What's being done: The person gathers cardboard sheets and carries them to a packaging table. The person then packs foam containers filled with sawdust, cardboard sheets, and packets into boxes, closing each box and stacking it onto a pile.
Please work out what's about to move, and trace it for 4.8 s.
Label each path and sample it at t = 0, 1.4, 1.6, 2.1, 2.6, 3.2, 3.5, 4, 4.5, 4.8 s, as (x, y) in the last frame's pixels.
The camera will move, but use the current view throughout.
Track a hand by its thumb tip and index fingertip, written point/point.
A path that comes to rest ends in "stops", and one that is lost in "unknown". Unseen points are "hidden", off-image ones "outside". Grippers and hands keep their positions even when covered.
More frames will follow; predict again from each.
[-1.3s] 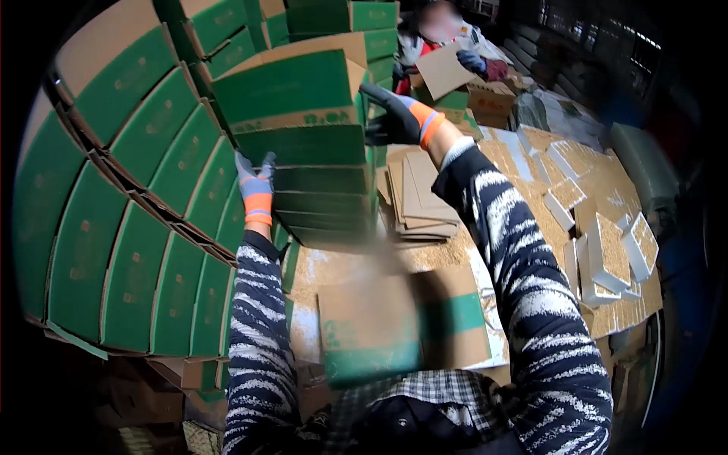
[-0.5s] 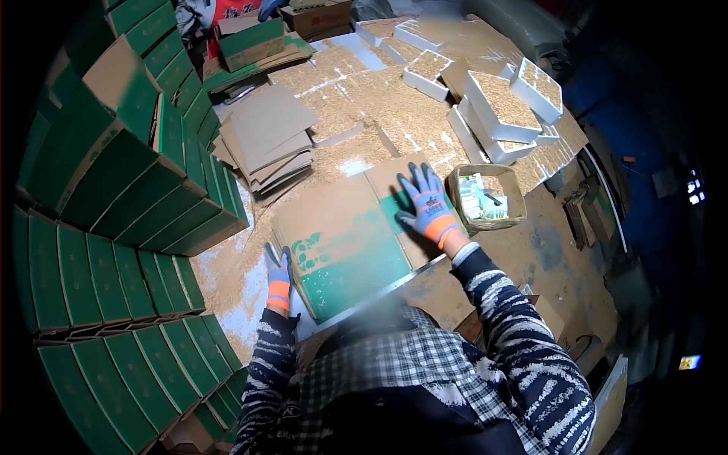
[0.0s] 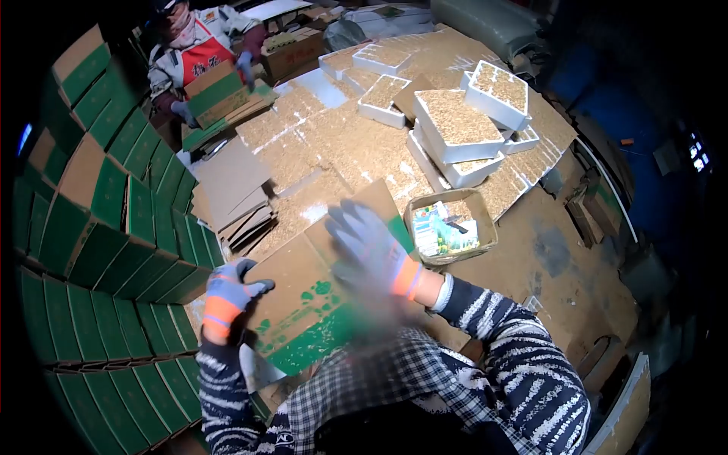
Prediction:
green cardboard box: (318, 284) (248, 235) (253, 260) (272, 258) (275, 268) (311, 278) (314, 251) stops
foam container of sawdust: (290, 154) (290, 154) (290, 154) (290, 154) (302, 151) (324, 194) (308, 239) (318, 256) stops
cardboard sheet: (231, 176) (231, 176) (231, 176) (231, 176) (231, 176) (231, 176) (231, 176) (237, 193) (244, 185) (284, 193)
small packet: hidden hidden hidden hidden hidden hidden hidden hidden (432, 180) (337, 249)
left hand: (268, 285)/(259, 270) (208, 290)/(198, 259) (245, 303)/(238, 262) (216, 287)/(202, 270) (229, 301)/(209, 271) (249, 240)/(245, 225) (233, 215)/(213, 218) (234, 219)/(208, 218) (231, 238)/(229, 215) (267, 266)/(278, 236)
right hand: (338, 273)/(330, 222) (311, 253)/(313, 216) (323, 304)/(304, 287) (291, 175)/(303, 182) (319, 159)/(336, 162) (357, 147)/(351, 137) (330, 210)/(333, 169) (407, 191)/(407, 179) (435, 198)/(434, 186) (358, 240)/(348, 214)

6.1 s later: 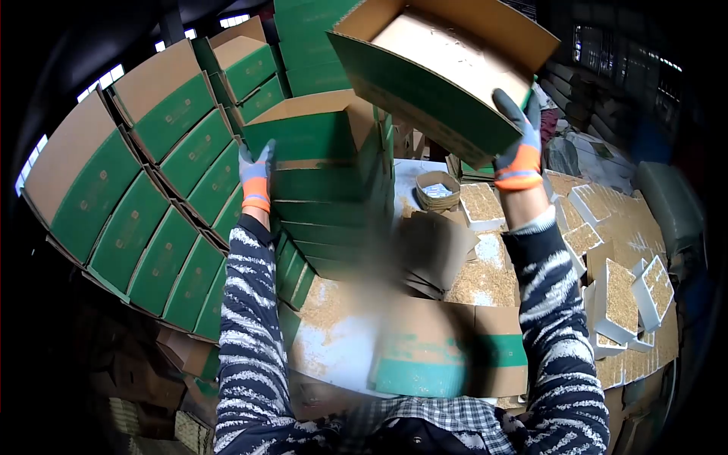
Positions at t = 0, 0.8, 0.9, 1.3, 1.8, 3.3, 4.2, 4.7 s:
green cardboard box: (438, 80) (312, 98) stops
green cardboard box: (446, 350) (464, 351) (473, 354) (517, 340) (532, 339) (539, 328) (500, 327) (496, 335)
foam container of sawdust: (618, 298) (618, 298) (618, 298) (618, 298) (618, 298) (618, 300) (598, 292) (498, 316)
left hand: (269, 143)/(247, 139) (434, 331)/(434, 304) (436, 336)/(435, 309) (453, 312)/(447, 296) (475, 318)/(489, 309) (460, 291)/(456, 268) (438, 307)/(446, 275) (432, 283)/(433, 272)
right hand: (499, 101)/(521, 88) (429, 381)/(435, 352) (444, 370)/(454, 340) (508, 337)/(520, 318) (499, 349)/(511, 322) (609, 318)/(610, 325) (621, 326)/(617, 314) (539, 311)/(546, 281)

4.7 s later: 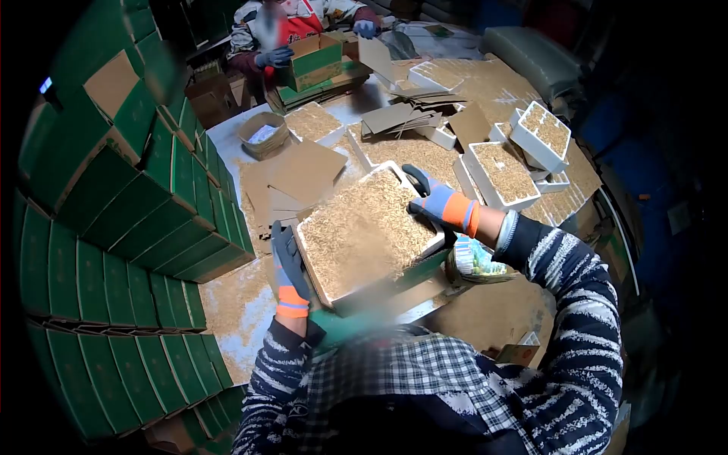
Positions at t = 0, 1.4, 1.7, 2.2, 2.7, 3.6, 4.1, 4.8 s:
green cardboard box: (373, 256) (414, 247) (414, 247) (377, 252) (292, 103) (97, 89) stops
green cardboard box: (364, 316) (364, 316) (364, 316) (364, 316) (364, 316) (364, 316) (345, 263) (411, 269)
foam container of sawdust: (367, 232) (391, 267) hidden hidden hidden hidden hidden hidden
cardboard sheet: (307, 171) (395, 202) (386, 249) (373, 254) (316, 116) hidden hidden hidden
left hand: (280, 234)/(280, 221) (329, 266)/(344, 241) (355, 317)/(368, 298) (336, 284)/(318, 268) (156, 219)/(138, 188) (219, 244)/(196, 223) (307, 257)/(293, 239) (348, 219)/(354, 207)
right hand: (411, 205)/(406, 170) (450, 242)/(448, 227) (466, 203)/(463, 186) (427, 242)/(415, 221) (399, 140)/(384, 111) (264, 225)/(257, 186) (366, 233)/(368, 186) (389, 309)/(389, 297)

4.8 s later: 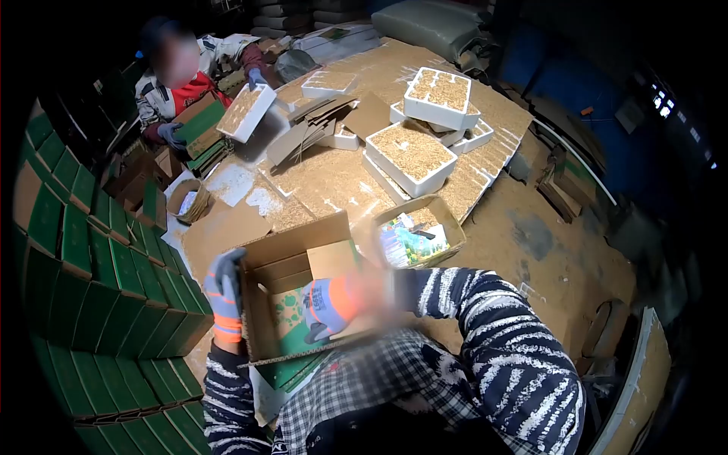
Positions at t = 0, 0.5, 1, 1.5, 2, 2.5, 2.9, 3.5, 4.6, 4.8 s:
green cardboard box: (313, 290) (309, 273) (289, 281) (287, 281) (293, 304) (298, 285) (298, 285) (298, 285) (161, 129) (76, 73)
foam container of sawdust: (411, 156) (411, 156) (411, 156) (411, 156) (301, 235) (298, 292) (311, 290) hidden hidden hidden
cardboard sheet: (222, 233) (222, 233) (222, 233) (222, 233) (222, 233) (225, 243) (229, 237) (288, 274) (160, 137) hidden
small packet: hidden hidden hidden hidden hidden hidden (389, 233) (325, 233) (162, 144) hidden
left hand: (241, 266)/(242, 253) (208, 295)/(208, 282) (296, 333)/(295, 311) (233, 300)/(217, 280) (241, 295)/(229, 281) (243, 274)/(225, 256) (234, 269)/(228, 258) (303, 336)/(308, 322) unknown
right hand: (315, 331)/(313, 319) (313, 294)/(282, 269) (372, 233)/(371, 221) (435, 163)/(440, 159) (330, 199)/(316, 158) (323, 261)/(323, 250) (392, 243)/(387, 233) (344, 244)/(334, 232) (193, 111)/(182, 112) (93, 37)/(77, 47)

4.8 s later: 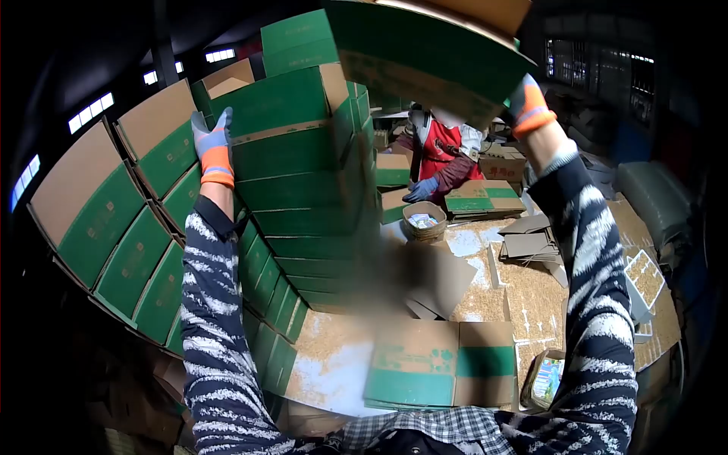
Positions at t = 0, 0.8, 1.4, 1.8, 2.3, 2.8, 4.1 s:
green cardboard box: (427, 51) (286, 68) stops
green cardboard box: (439, 364) (439, 364) (477, 344) (473, 345) (485, 351) (474, 321) (458, 337)
left hand: (230, 111)/(204, 107) (398, 306)/(391, 279) (449, 332)/(446, 312) (440, 287)/(441, 283) (447, 324)/(456, 313) (453, 341)/(463, 318) (413, 308)/(401, 295)
right hand: (496, 58)/(476, 47) (423, 326)/(428, 294) (489, 336)/(497, 313) (503, 355)/(504, 353) (487, 368)/(481, 337) (484, 361)/(482, 353) (590, 301)/(598, 294)

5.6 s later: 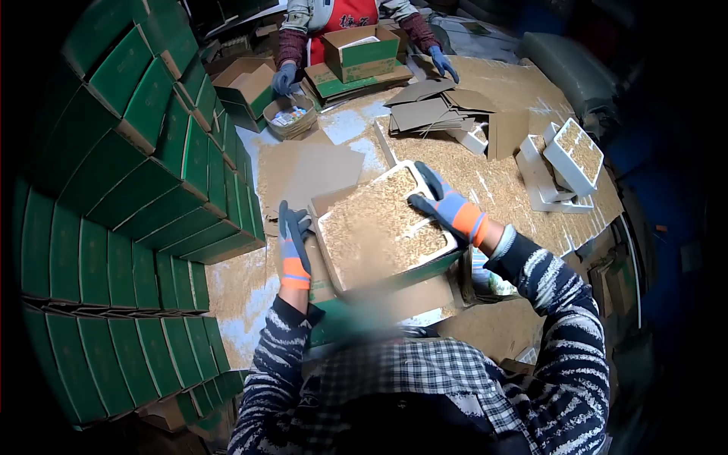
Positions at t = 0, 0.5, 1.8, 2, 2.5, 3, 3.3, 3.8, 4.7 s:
green cardboard box: (384, 245) (379, 250) (379, 250) (379, 250) (366, 242) hidden hidden hidden hidden
green cardboard box: (381, 309) (381, 309) (381, 309) (381, 309) (381, 309) (381, 309) (381, 309) (381, 309) (363, 280)
foam container of sawdust: (383, 227) (389, 250) hidden hidden hidden hidden hidden hidden hidden
cardboard sheet: (318, 173) (313, 173) (380, 254) (385, 253) (364, 244) hidden hidden hidden hidden
left hand: (298, 213)/(286, 200) (298, 201)/(272, 180) (357, 308)/(365, 291) (324, 284)/(327, 259) (301, 253)/(315, 242) unknown
right hand: (412, 202)/(420, 163) (454, 217)/(454, 209) (473, 208)/(469, 189) (461, 207)/(454, 177) (405, 235)/(409, 188) unknown

